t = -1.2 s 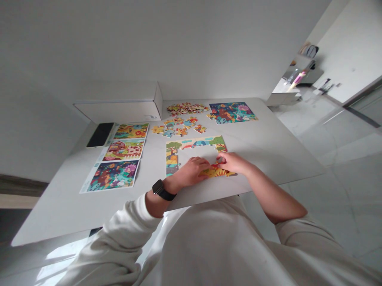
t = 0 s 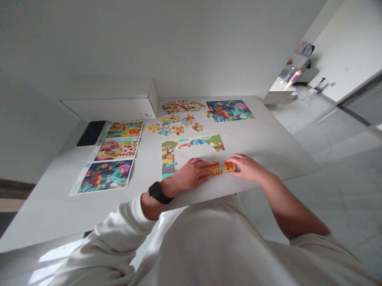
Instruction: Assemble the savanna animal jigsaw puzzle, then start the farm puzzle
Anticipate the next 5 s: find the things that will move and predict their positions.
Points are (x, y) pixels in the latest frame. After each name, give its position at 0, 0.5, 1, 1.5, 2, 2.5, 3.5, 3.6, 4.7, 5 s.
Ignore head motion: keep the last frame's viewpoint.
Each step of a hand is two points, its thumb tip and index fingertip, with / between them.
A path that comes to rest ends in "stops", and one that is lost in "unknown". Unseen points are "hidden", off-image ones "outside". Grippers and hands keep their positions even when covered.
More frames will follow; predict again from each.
left hand: (206, 177)/(215, 175) (207, 177)/(216, 174) (207, 178)/(215, 174) (199, 161)/(204, 156) (166, 131)/(167, 123) (170, 139)/(172, 132) (177, 140)/(179, 137) (177, 140)/(179, 137) (176, 138)/(180, 136) (174, 131)/(177, 129)
right hand: (231, 172)/(225, 165) (229, 172)/(221, 169) (228, 172)/(221, 170) (226, 156)/(219, 152) (219, 128)/(215, 128) (216, 129)/(210, 127) (215, 129)/(210, 128) (213, 129)/(208, 127) (201, 127)/(202, 122) (200, 123)/(202, 116)

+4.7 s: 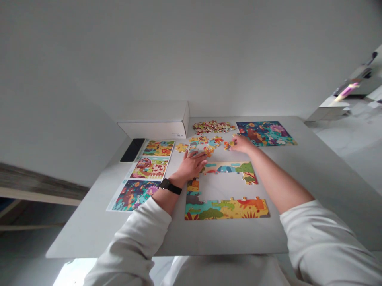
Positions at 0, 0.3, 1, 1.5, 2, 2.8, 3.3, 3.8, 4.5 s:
orange and green edge puzzle piece: (228, 145) (231, 147) (244, 168) (243, 169) (253, 183) stops
left hand: (205, 162)/(209, 158) (205, 157)/(207, 154) (247, 177)/(239, 168) (244, 180)/(238, 171) (250, 199)/(253, 194) (250, 210)/(254, 200) (250, 210)/(254, 201) (251, 209)/(255, 199) (207, 198)/(212, 174)
right hand: (230, 149)/(231, 144) (232, 148)/(234, 140) (250, 169)/(248, 159) (249, 175)/(247, 165) (255, 187)/(251, 177) (254, 187)/(249, 179) (256, 186)/(251, 178) (254, 182)/(251, 177) (256, 188)/(248, 175)

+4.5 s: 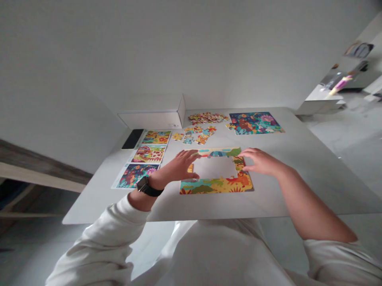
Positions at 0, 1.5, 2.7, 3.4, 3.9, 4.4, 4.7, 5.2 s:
orange animal puzzle piece: (202, 139) (202, 139) (202, 139) (202, 138) (204, 150) (198, 151) (198, 151) (197, 159)
left hand: (198, 177)/(203, 157) (192, 152)/(193, 148) (189, 150)/(193, 146) (190, 150)/(192, 143) (200, 147)/(198, 143) (194, 148)/(190, 145) (190, 146)/(188, 142) (191, 152)/(191, 148)
right hand: (243, 168)/(236, 158) (239, 145)/(236, 143) (209, 138)/(203, 135) (204, 136)/(199, 133) (208, 148)/(206, 140) (204, 156)/(202, 149) (204, 156)/(201, 150) (205, 163)/(201, 159)

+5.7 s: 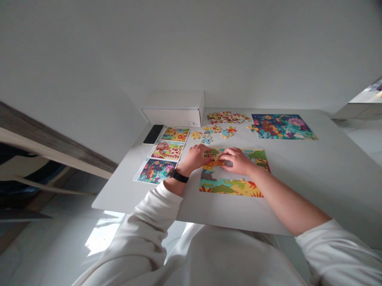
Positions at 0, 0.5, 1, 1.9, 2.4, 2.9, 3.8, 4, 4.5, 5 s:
lion face puzzle piece: (230, 131) (230, 131) (230, 131) (230, 131) (230, 131) (238, 130) (221, 158) (221, 158) (241, 158) (255, 174)
left hand: (211, 158)/(211, 152) (211, 159)/(211, 152) (207, 153)/(210, 149) (216, 161)/(218, 156) (215, 157)/(218, 154) (214, 157)/(217, 152) (218, 156)/(216, 150) (218, 156)/(216, 150) (227, 170)/(229, 157) (236, 182)/(244, 175)
right hand: (222, 166)/(219, 162) (222, 165)/(218, 162) (234, 144)/(229, 140) (248, 149)/(247, 145) (235, 131)/(226, 126) (242, 131)/(241, 127) (226, 157)/(228, 153) (225, 158)/(228, 153) (245, 157)/(243, 153) (258, 170)/(257, 166)

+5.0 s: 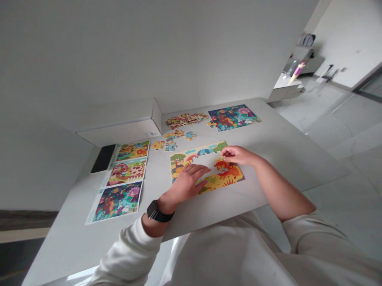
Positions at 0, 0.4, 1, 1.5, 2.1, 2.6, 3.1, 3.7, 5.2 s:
yellow and blue zebra puzzle piece: (211, 124) (211, 124) (211, 124) (211, 124) (211, 124) (211, 124) (211, 124) (207, 126) (195, 155)
left hand: (207, 180)/(212, 171) (215, 188)/(221, 177) (218, 188)/(221, 174) (219, 188)/(221, 175) (162, 154)/(159, 145) (170, 160)/(171, 154) (166, 159)/(167, 154) (164, 159)/(167, 154) (197, 161)/(192, 154)
right hand: (223, 162)/(222, 158) (224, 165)/(222, 161) (226, 162)/(225, 158) (227, 164)/(224, 160) (225, 153)/(224, 153) (225, 152)/(222, 153) (223, 129)/(221, 128) (209, 129)/(212, 126) (197, 160)/(200, 156)

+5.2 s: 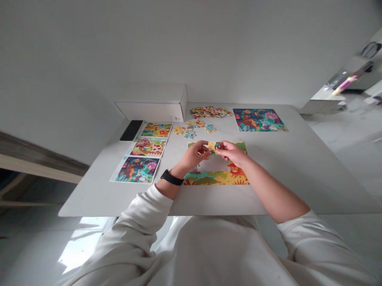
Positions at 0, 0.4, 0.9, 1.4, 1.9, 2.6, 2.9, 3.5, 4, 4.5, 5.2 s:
yellow and blue zebra puzzle piece: (213, 146) (214, 153) (215, 164) stops
left hand: (214, 153)/(210, 145) (212, 159)/(211, 147) (211, 162)/(211, 160) (209, 162)/(211, 157) (207, 163)/(209, 157) (205, 154)/(206, 150) (194, 149)/(194, 143) (194, 163)/(195, 149) (188, 147)/(189, 145) (177, 133)/(172, 127) (178, 135)/(178, 120)
right hand: (214, 151)/(217, 149) (216, 157)/(218, 155) (216, 166)/(217, 163) (217, 164)/(217, 161) (217, 165)/(216, 161) (217, 159)/(218, 157) (234, 148)/(235, 147) (242, 156)/(237, 147) (240, 147)/(238, 144) (238, 146)/(236, 145) (237, 145)/(235, 143)

